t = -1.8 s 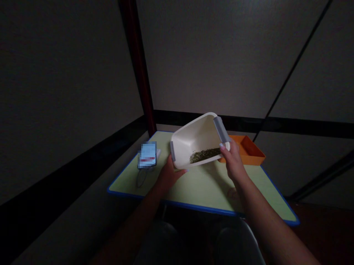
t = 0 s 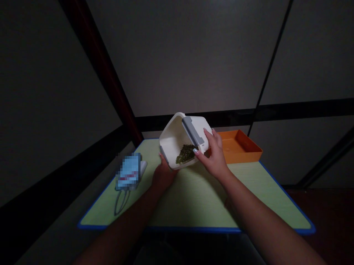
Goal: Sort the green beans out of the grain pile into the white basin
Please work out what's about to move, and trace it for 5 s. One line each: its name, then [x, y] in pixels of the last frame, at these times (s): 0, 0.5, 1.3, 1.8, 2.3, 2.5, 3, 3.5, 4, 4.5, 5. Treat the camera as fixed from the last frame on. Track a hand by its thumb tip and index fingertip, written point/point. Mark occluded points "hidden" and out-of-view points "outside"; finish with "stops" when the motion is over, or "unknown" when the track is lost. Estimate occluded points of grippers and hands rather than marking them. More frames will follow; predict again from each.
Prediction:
green beans and grain mix: [186, 154] [184, 155] [181, 157] [179, 159] [178, 160] [177, 161] [175, 162] [174, 162] [174, 163] [175, 162] [176, 161]

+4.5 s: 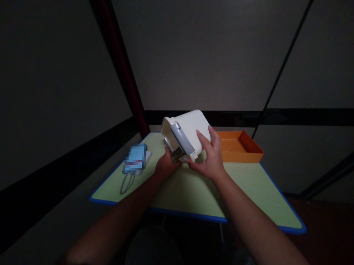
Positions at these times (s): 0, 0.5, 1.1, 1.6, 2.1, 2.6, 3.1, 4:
right hand: [188, 159]/[197, 132] [190, 156]/[200, 130] [193, 153]/[203, 129] [192, 155]/[202, 130] [191, 158]/[200, 130] [193, 156]/[203, 130] [189, 161]/[200, 133] [192, 158]/[203, 133]

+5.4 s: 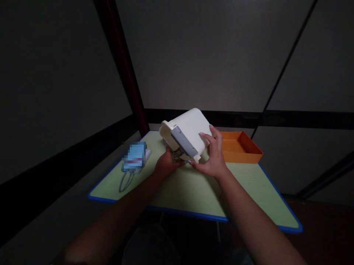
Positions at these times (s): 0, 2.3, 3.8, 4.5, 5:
left hand: [185, 162]/[170, 143] [180, 157]/[175, 151] [185, 162]/[171, 145] [185, 162]/[169, 145] [186, 162]/[174, 146]

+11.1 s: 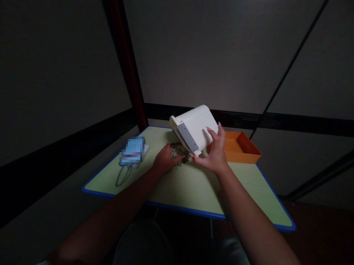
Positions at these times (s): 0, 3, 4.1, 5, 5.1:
white basin with gray handles: [194, 129] [194, 128] [184, 125] [187, 124] [187, 124]
left hand: [184, 156]/[173, 143] [171, 132]/[173, 130] [168, 134]/[166, 131] [170, 133]/[170, 127] [169, 132]/[169, 127]

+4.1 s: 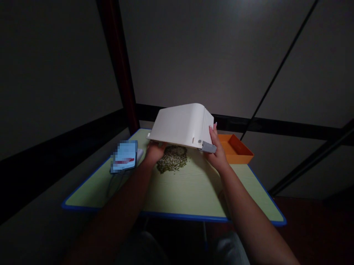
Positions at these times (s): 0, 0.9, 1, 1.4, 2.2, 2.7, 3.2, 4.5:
white basin with gray handles: [183, 128] [187, 127] [186, 127] [176, 123] [176, 120] [181, 120] [183, 120] [183, 122]
small translucent brown spoon: [222, 197] [222, 197] [222, 197] [222, 197] [190, 154] hidden hidden hidden
left hand: [165, 138]/[162, 134] [168, 136]/[168, 130] [167, 135]/[167, 130] [163, 133]/[159, 127] [161, 132]/[158, 126] [165, 133]/[161, 126] stops
right hand: [205, 147]/[209, 127] [215, 139]/[218, 126] [221, 137]/[226, 125] [219, 213]/[220, 187] [198, 161]/[194, 162] unknown

